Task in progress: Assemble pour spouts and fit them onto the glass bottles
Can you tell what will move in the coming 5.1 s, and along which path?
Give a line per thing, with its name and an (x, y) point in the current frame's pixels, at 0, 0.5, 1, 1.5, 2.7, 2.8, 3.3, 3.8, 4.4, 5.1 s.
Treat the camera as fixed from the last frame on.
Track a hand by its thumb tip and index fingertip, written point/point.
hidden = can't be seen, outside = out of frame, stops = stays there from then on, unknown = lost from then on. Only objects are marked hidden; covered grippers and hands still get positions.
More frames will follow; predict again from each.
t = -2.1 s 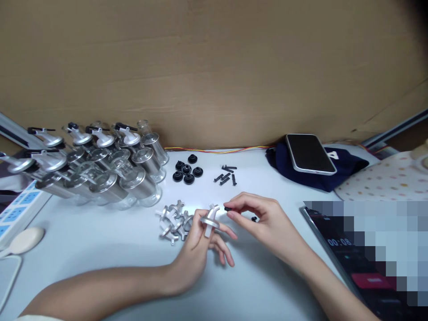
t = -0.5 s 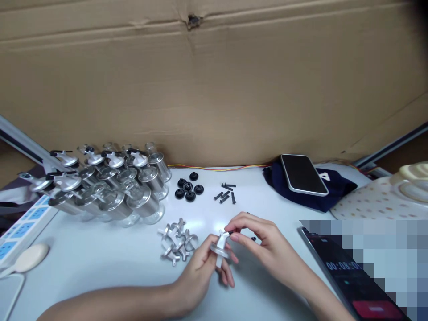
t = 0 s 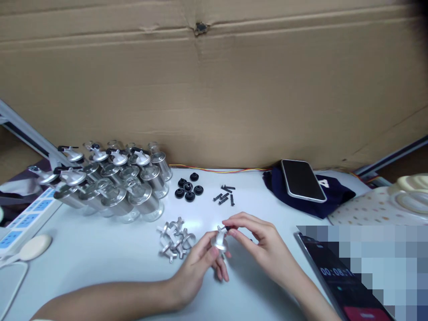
silver pour spout: (220, 242) (218, 244) (219, 247) (220, 249) (216, 239) (216, 238) (223, 229) (244, 216) (249, 214) (219, 229)
small black spout tip: (227, 227) (228, 231) (231, 235) (231, 235) (227, 228) (224, 226) (231, 218) (253, 209) (263, 213) hidden
black rubber stopper: (189, 196) (189, 196) (189, 196) (189, 196) (189, 196) (189, 196) (189, 196) (190, 196) (225, 232) (209, 228)
left hand: (219, 243)/(227, 240) (212, 244)/(225, 250) (214, 247)/(230, 261) (217, 250)/(233, 265) (210, 239)/(226, 250) (209, 236)/(226, 249) (225, 234)/(229, 237) (192, 198)/(190, 193) (220, 235)/(221, 227) (209, 233)/(204, 221)
right hand: (229, 229)/(220, 229) (226, 227)/(215, 231) (228, 231)/(217, 236) (232, 236)/(217, 239) (228, 227)/(214, 229) (221, 228)/(207, 231) (221, 237)/(224, 240) (240, 218)/(247, 229) (244, 213)/(243, 216) (221, 232)/(220, 233)

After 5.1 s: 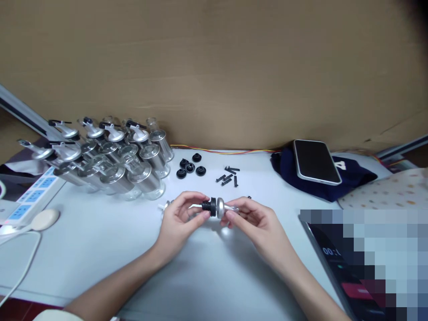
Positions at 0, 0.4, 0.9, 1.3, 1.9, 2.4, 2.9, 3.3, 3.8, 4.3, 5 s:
silver pour spout: (221, 208) (221, 210) (222, 216) (222, 218) (222, 223) (222, 216) (219, 215) (217, 212) (217, 215) (216, 221) (217, 228)
black rubber stopper: (210, 207) (210, 210) (210, 213) (212, 216) (213, 222) (220, 218) (218, 219) (216, 217) (217, 219) (216, 226) (217, 233)
left hand: (211, 212)/(205, 200) (209, 214)/(211, 203) (210, 217)/(212, 208) (211, 221)/(215, 210) (215, 226)/(218, 218) (208, 211)/(217, 204) (215, 217)/(215, 212) (214, 209)/(207, 205) (219, 219)/(210, 214) (219, 227)/(206, 222) (215, 244)/(211, 234)
right hand: (224, 211)/(222, 212) (224, 215)/(223, 215) (225, 220)/(223, 220) (225, 223)/(228, 229) (221, 226)/(227, 232) (226, 213)/(221, 222) (221, 209)/(216, 204) (217, 215)/(210, 207) (217, 215)/(210, 216) (216, 226)/(211, 224) (219, 241)/(217, 235)

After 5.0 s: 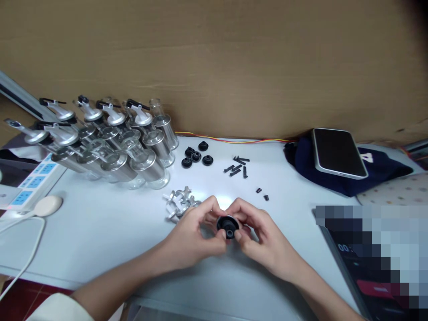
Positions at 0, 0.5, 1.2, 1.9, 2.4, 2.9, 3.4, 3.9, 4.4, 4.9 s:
silver pour spout: (228, 222) (226, 218) (231, 201) (226, 201) (224, 202) (220, 201) (217, 201) (220, 202) (225, 205) (229, 214)
small black spout tip: hidden hidden (226, 191) (218, 184) (222, 187) (213, 186) (213, 184) (217, 185) (232, 190) (237, 200)
black rubber stopper: (228, 227) (226, 223) (232, 211) (226, 211) (222, 210) (221, 210) (217, 210) (219, 212) (218, 210) (222, 218)
black flip lever: (245, 172) (245, 172) (245, 172) (245, 172) (245, 172) (238, 195) (240, 195) (242, 196) (244, 197) (249, 207)
left hand: (226, 238)/(222, 228) (229, 224)/(226, 220) (221, 217)/(222, 202) (224, 215)/(235, 198) (222, 215)/(235, 205) (223, 215)/(229, 202) (222, 213)/(215, 197) (225, 214)/(214, 188) (223, 214)/(233, 201) (228, 224)/(233, 190)
right hand: (231, 236)/(228, 229) (227, 225)/(225, 222) (234, 221)/(238, 207) (236, 212)/(232, 203) (241, 196)/(243, 180) (236, 208)/(232, 207) (231, 212)/(225, 208) (231, 210)/(226, 215) (249, 194)/(247, 191) (246, 197)/(239, 197)

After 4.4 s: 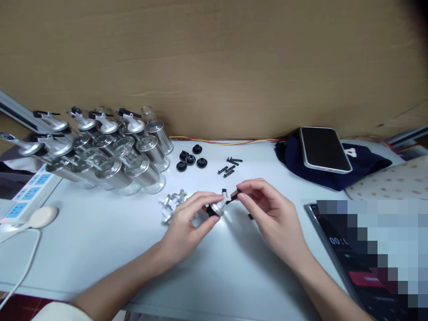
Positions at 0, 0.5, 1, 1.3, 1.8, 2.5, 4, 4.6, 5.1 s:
silver pour spout: (218, 206) (222, 214) (222, 216) (223, 219) (215, 208) (218, 205) (243, 191) (291, 174) (285, 180)
small black spout tip: (224, 191) (229, 200) (227, 202) (226, 204) (212, 190) (212, 187) hidden hidden hidden
black rubber stopper: (211, 211) (215, 219) (216, 222) (218, 227) (214, 218) (216, 216) (240, 202) (282, 186) (277, 193)
black flip lever: (233, 196) (237, 205) (237, 210) (236, 211) (219, 193) (219, 190) (255, 181) (323, 158) (358, 165)
glass bottle with steel sleeve: (144, 172) (144, 172) (144, 172) (144, 172) (144, 172) (144, 172) (140, 175) (220, 220) (238, 220)
left hand: (217, 215)/(225, 201) (222, 224)/(224, 190) (226, 229)/(227, 188) (228, 233)/(232, 197) (222, 222)/(216, 187) (223, 222)/(212, 181) (141, 161)/(120, 143) (222, 202)/(222, 146) (248, 219)/(256, 173)
right hand: (240, 194)/(237, 191) (237, 197)/(230, 197) (234, 201)/(225, 202) (232, 202)/(228, 204) (222, 217)/(215, 190) (227, 211)/(219, 197) (249, 198)/(238, 195) (294, 178)/(278, 164) (269, 211)/(281, 174)

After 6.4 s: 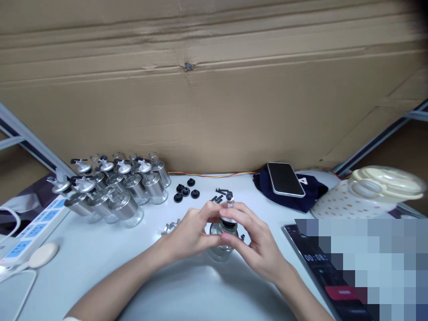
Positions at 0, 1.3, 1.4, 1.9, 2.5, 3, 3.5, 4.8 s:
silver pour spout: (229, 212) (230, 213) (229, 213) (228, 217) (229, 222) (230, 225) (230, 221) (90, 238)
black flip lever: (229, 196) (234, 200) (233, 200) (229, 205) (229, 213) (230, 218) (230, 213) (84, 229)
glass bottle with steel sleeve: (221, 242) (220, 243) (220, 243) (221, 243) (221, 244) (222, 244) (221, 244) (113, 255)
left hand: (232, 241)/(227, 216) (227, 236)/(227, 212) (229, 238)/(229, 215) (228, 237)/(227, 220) (228, 238)/(221, 231) (229, 238)/(225, 234) (227, 244)/(230, 218) (6, 194)/(42, 188)
right hand: (223, 233)/(216, 213) (223, 232)/(217, 214) (223, 232)/(218, 216) (225, 231)/(216, 220) (224, 232)/(214, 222) (225, 234)/(214, 226) (225, 237)/(214, 223) (88, 252)/(85, 239)

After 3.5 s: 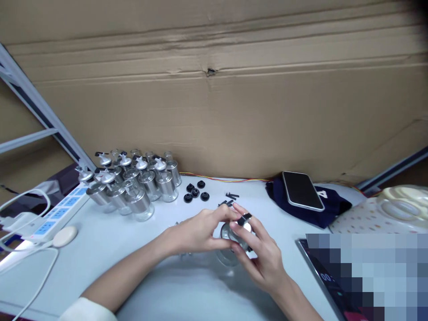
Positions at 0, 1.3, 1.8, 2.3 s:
silver pour spout: (243, 226) (110, 225) (110, 214) (116, 189)
black flip lever: (244, 218) (106, 217) (107, 207) (115, 182)
glass bottle with steel sleeve: (231, 248) (120, 246) (113, 240) (118, 215)
left hand: (239, 249)/(243, 224) (50, 177)/(74, 175) (109, 213)/(116, 209) (111, 191)/(120, 189)
right hand: (237, 241)/(228, 225) (107, 238)/(106, 225) (134, 199)/(122, 186) (150, 197)/(143, 189)

